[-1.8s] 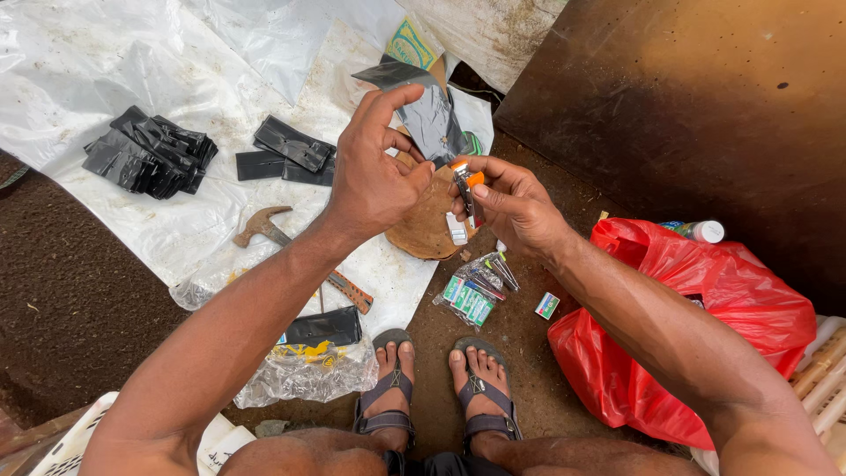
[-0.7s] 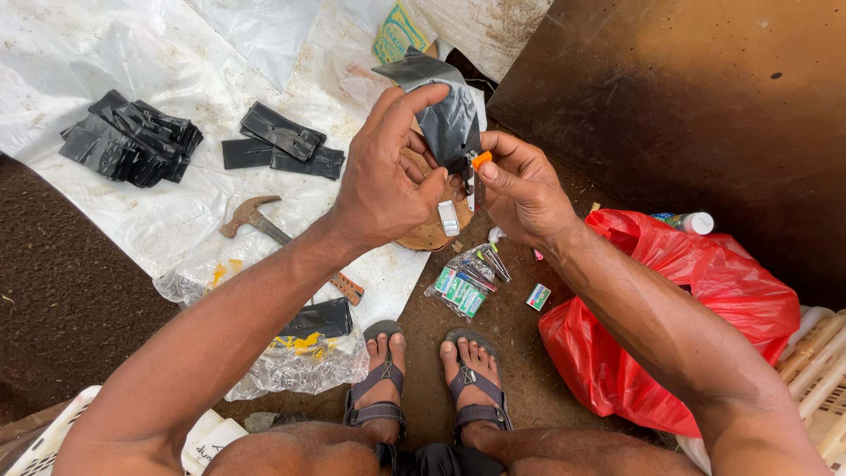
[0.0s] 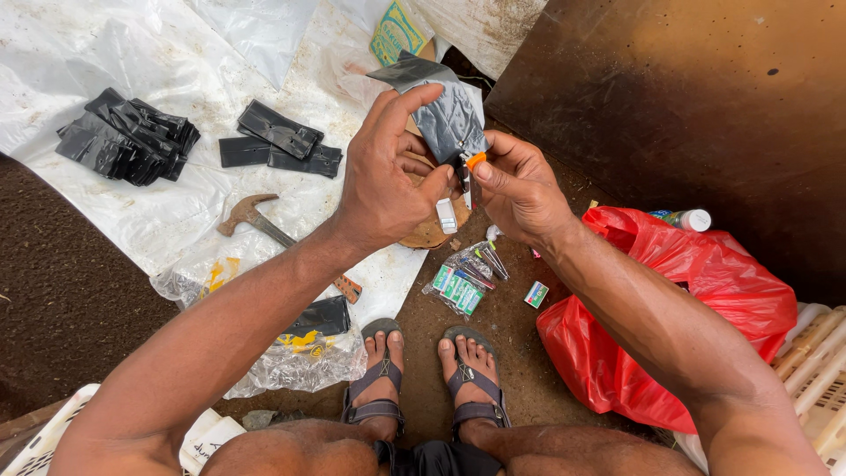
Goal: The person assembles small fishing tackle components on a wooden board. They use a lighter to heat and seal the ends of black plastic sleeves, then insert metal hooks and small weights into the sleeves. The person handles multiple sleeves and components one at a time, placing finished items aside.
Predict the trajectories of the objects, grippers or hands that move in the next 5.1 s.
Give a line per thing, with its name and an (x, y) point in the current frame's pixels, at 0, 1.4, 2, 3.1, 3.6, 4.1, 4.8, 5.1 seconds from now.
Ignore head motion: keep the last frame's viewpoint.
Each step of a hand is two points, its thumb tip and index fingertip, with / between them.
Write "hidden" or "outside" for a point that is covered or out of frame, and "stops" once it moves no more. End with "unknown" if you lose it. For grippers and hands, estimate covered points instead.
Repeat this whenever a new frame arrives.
small orange stapler: (471, 169) (477, 183) (490, 189) (490, 182) (468, 186) stops
black plastic sleeve: (442, 108) (420, 128) (394, 145) (406, 129) (413, 126) (427, 129) stops
left hand: (446, 168)/(437, 87) (426, 171)/(414, 105) (402, 188)/(387, 127) (415, 175)/(392, 110) (423, 176)/(397, 108) (433, 185)/(419, 118) (437, 190)/(424, 114) (435, 186)/(417, 117)
right hand: (481, 167)/(464, 148) (488, 182)/(479, 172) (504, 181)/(482, 170) (509, 189)/(480, 166) (481, 192)/(465, 170) (466, 183)/(450, 168) (463, 177)/(459, 173) (468, 181)/(451, 164)

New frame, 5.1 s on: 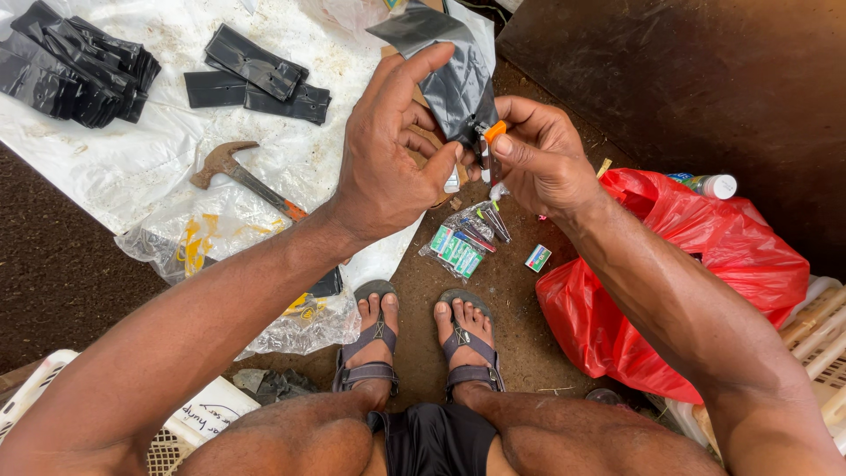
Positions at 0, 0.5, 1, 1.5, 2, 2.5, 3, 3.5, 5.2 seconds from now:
small orange stapler: (489, 141) (489, 141) (508, 131) (502, 127) (493, 143) (486, 146) (481, 142) (475, 144) (499, 143)
left hand: (457, 144)/(444, 57) (457, 148)/(449, 58) (455, 149)/(441, 57) (457, 151)/(445, 57) (446, 115)/(436, 45) (450, 123)/(446, 45) (450, 118)/(443, 52) (447, 125)/(438, 55) unknown
right hand: (496, 141)/(475, 118) (497, 140)/(480, 126) (519, 123)/(493, 107) (508, 124)/(493, 112) (505, 138)/(480, 123) (490, 147)/(469, 124) (485, 144)/(465, 117) (474, 148)/(457, 124) (482, 138)/(478, 133)

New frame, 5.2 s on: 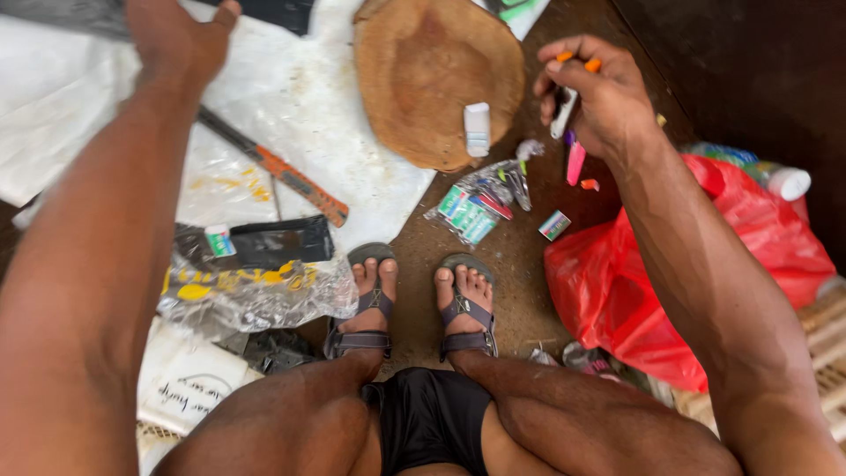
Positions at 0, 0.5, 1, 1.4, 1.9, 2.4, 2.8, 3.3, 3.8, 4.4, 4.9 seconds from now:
small orange stapler: (572, 77) (591, 72) (576, 86) (629, 106) (612, 117) (579, 124) (550, 118) (595, 127) (594, 127) (572, 129) (600, 129)
black plastic sleeve with holes: (271, 11) (252, 3) (475, 124) (556, 98) (540, 105) (524, 102) (605, 54) (489, 105) (507, 119) (499, 121) (507, 114)
right hand: (550, 67)/(545, 56) (564, 57)/(563, 44) (527, 100)/(534, 68) (558, 106)/(569, 96) (550, 134)/(556, 98) (530, 123)/(533, 113) (548, 109)/(546, 94) (531, 131)/(546, 97) (534, 117)/(537, 127) (511, 136)/(524, 129) (552, 112)/(558, 128)

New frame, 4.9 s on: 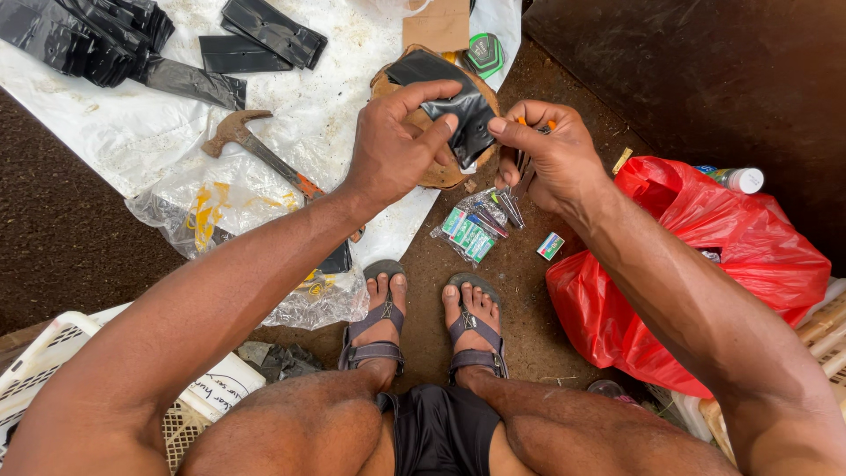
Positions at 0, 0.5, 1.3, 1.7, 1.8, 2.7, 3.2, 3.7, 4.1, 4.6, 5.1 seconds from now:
small orange stapler: (531, 132) (544, 139) (501, 161) (514, 155) (515, 152) (509, 145) (518, 142) (521, 136) (526, 132) (506, 148) (493, 149)
black plastic sleeve with holes: (449, 103) (459, 98) (455, 78) (474, 88) (476, 88) (479, 85) (473, 88) (469, 89) (471, 89) (481, 82) (480, 86)
left hand: (452, 122)/(455, 89) (458, 130)/(461, 82) (453, 117)/(448, 47) (468, 127)/(469, 62) (471, 129)/(474, 64) (477, 127)/(480, 55) (470, 132)/(472, 54) (467, 135)/(470, 55) (469, 134)/(471, 56) (480, 126)/(482, 51) (477, 130)/(477, 58)
right hand: (495, 125)/(503, 136) (509, 138)/(517, 142) (511, 168)/(490, 129) (526, 160)/(502, 131) (526, 158)/(501, 127) (518, 146)/(500, 127) (528, 140)/(506, 125) (532, 132)/(512, 118) (536, 132)/(510, 120) (516, 147)/(490, 133) (500, 152)/(487, 139)

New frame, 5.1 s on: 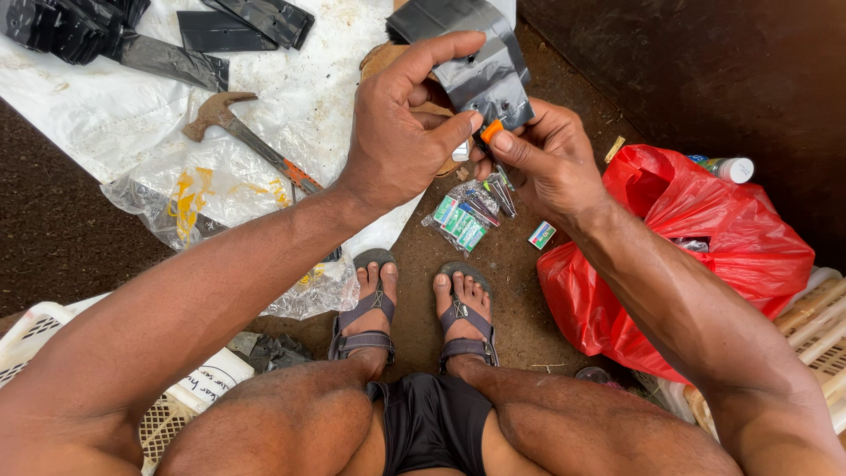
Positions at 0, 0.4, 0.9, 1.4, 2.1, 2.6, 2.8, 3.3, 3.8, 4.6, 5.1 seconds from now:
small orange stapler: (490, 136) (567, 114) (535, 126) (538, 138) (543, 132) (527, 125) (522, 130) (530, 136) (528, 143) (515, 143) (507, 150)
black plastic sleeve with holes: (478, 69) (475, 98) (464, 131) (473, 143) (464, 123) (435, 106) (439, 118) (458, 122) (460, 127) (468, 132) (463, 135)
black plastic sleeve: hidden hidden (426, 66) (309, 105) (297, 118) stops
left hand: (474, 116)/(475, 39) (467, 130)/(474, 87) (440, 92)/(453, 98) (356, 126)/(350, 107) (351, 126)/(328, 75) (436, 109)/(445, 89) (429, 103)/(433, 84) (451, 119)/(461, 92) (454, 135)/(460, 98) (460, 175)/(477, 105) (461, 160)/(470, 105)
right hand: (498, 140)/(484, 126) (513, 122)/(502, 97) (483, 146)/(492, 132) (498, 154)/(506, 144) (495, 141)/(502, 132) (496, 155)/(488, 121) (491, 144)/(483, 123) (478, 154)/(493, 121) (475, 166)/(481, 122) (472, 161)/(480, 151) (468, 190)/(474, 154)

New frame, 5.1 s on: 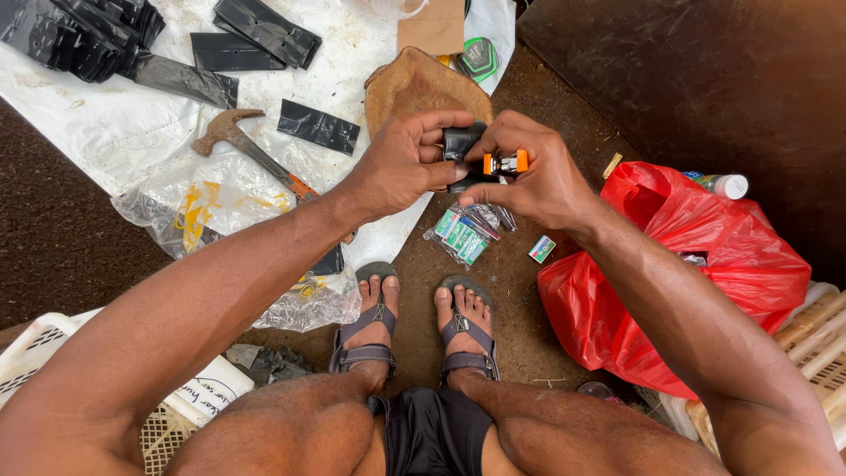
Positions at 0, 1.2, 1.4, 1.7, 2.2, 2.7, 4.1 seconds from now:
small orange stapler: (505, 163) (530, 134) (522, 125) (519, 175) (505, 172) stops
black plastic sleeve with holes: (463, 148) (475, 160) (478, 156) (460, 137) (469, 137) stops
left hand: (460, 173)/(469, 121) (459, 189)/(479, 131) (467, 167)/(479, 144) (453, 125)/(463, 133) (445, 167)/(470, 125) (444, 183)/(473, 140) (446, 139)/(456, 151)
right hand: (467, 200)/(473, 166) (490, 138)/(499, 128) (491, 135)/(507, 101) (473, 181)/(480, 152) (467, 185)/(471, 170) (465, 184)/(472, 176) (473, 190)/(478, 183)

